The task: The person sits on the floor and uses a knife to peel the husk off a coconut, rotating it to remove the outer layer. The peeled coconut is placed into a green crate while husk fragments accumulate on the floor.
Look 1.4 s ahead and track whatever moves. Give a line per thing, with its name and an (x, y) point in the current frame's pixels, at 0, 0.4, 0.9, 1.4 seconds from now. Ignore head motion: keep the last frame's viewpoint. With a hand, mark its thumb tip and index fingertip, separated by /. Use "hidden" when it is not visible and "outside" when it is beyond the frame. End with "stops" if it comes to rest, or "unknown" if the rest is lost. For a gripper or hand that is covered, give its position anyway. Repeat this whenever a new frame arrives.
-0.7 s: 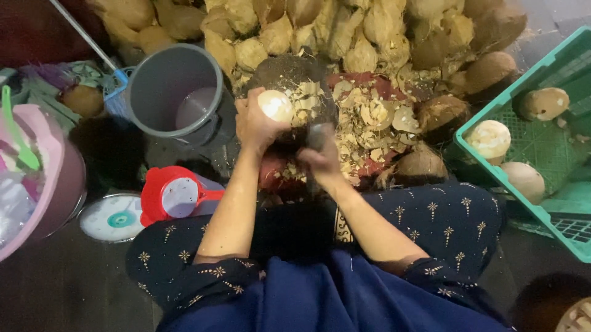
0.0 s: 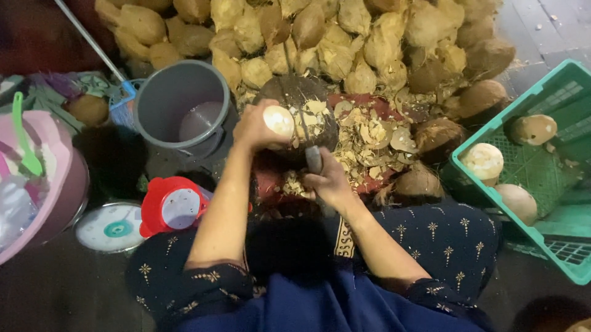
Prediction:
partly peeled white coconut: (275, 125) (273, 123) (273, 123) (262, 130)
large knife with gray handle: (307, 135) (296, 135) (295, 140) (292, 144)
left hand: (294, 143)/(276, 105) (282, 143)/(278, 102) (289, 145)/(270, 99) (279, 150)/(255, 108)
right hand: (304, 181)/(306, 163) (299, 175)/(303, 160) (295, 179)/(301, 161) (290, 176)/(293, 161)

